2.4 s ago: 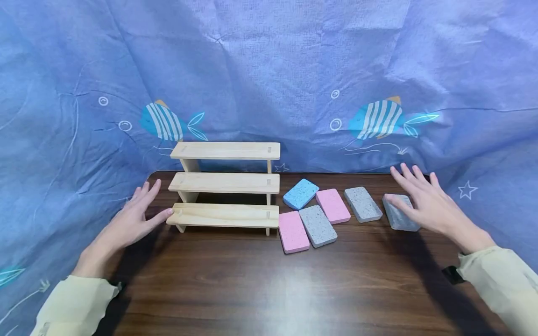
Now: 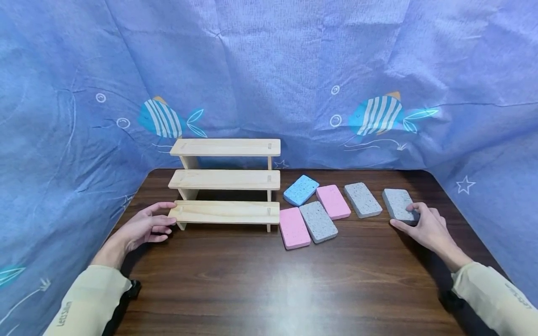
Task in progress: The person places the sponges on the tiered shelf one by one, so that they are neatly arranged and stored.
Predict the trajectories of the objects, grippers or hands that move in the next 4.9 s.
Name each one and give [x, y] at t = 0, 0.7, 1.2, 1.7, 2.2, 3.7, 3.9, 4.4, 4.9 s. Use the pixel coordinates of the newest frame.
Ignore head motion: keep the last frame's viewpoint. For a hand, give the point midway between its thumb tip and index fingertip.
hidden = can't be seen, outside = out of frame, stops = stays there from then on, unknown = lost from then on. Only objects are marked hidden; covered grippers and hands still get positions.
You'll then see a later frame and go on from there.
gray speckled sponge: [401, 205] [395, 198] [387, 194] [386, 190] [386, 188] [377, 177] [368, 174] [347, 171] [316, 172]
right hand: [404, 216] [403, 210] [392, 205] [393, 201] [394, 199] [390, 185] [385, 181] [367, 172] [337, 173]

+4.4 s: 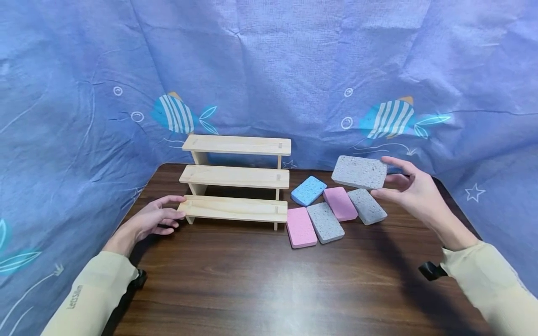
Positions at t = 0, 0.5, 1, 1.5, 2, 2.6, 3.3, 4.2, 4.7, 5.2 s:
gray speckled sponge: [359, 173] [328, 173] [304, 162] [273, 152] [247, 136] [227, 134] [222, 136] stops
right hand: [378, 175] [349, 174] [325, 163] [291, 149] [265, 132] [242, 129] [234, 132] stops

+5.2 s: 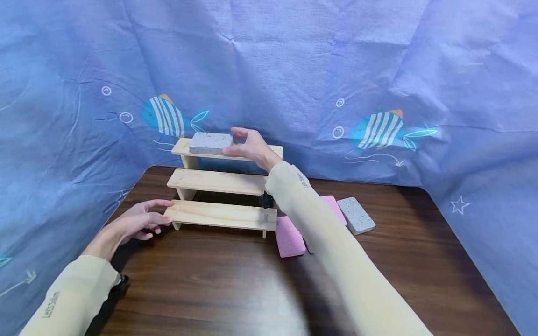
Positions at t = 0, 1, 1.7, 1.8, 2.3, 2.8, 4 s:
right hand: [225, 138] [259, 140] [343, 158] [353, 164] [372, 196] [369, 212] [364, 222]

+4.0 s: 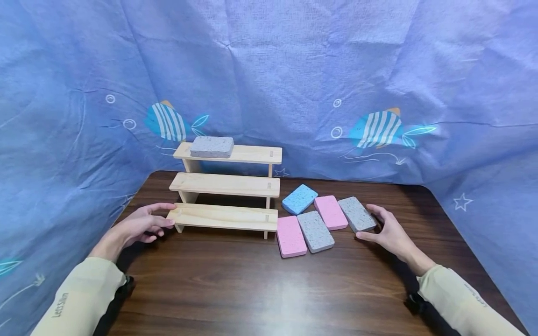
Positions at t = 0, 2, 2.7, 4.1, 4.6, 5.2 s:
gray speckled sponge: [357, 214] [357, 210] [358, 209] [358, 201] [357, 190] [346, 171]
right hand: [365, 221] [363, 221] [364, 221] [367, 206] [370, 194] [362, 174]

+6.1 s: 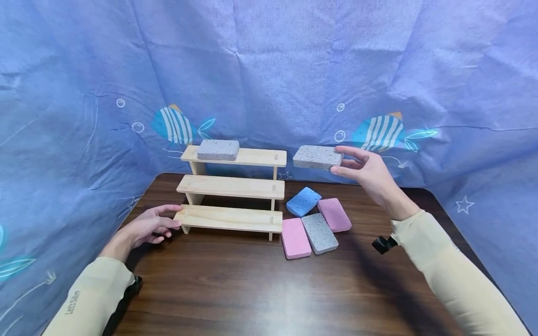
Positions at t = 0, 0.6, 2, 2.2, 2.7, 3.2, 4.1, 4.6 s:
gray speckled sponge: [318, 157] [300, 154] [263, 151] stops
right hand: [335, 157] [316, 154] [276, 148] [274, 150] stops

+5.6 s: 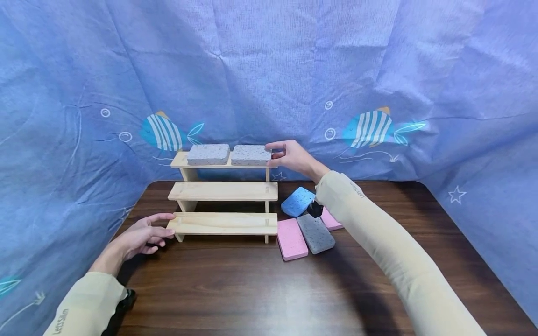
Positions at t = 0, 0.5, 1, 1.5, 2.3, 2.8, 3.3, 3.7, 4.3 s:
right hand: [264, 155] [269, 154] [281, 154] [312, 156] [354, 184] [349, 207] [339, 220] [335, 224] [334, 229]

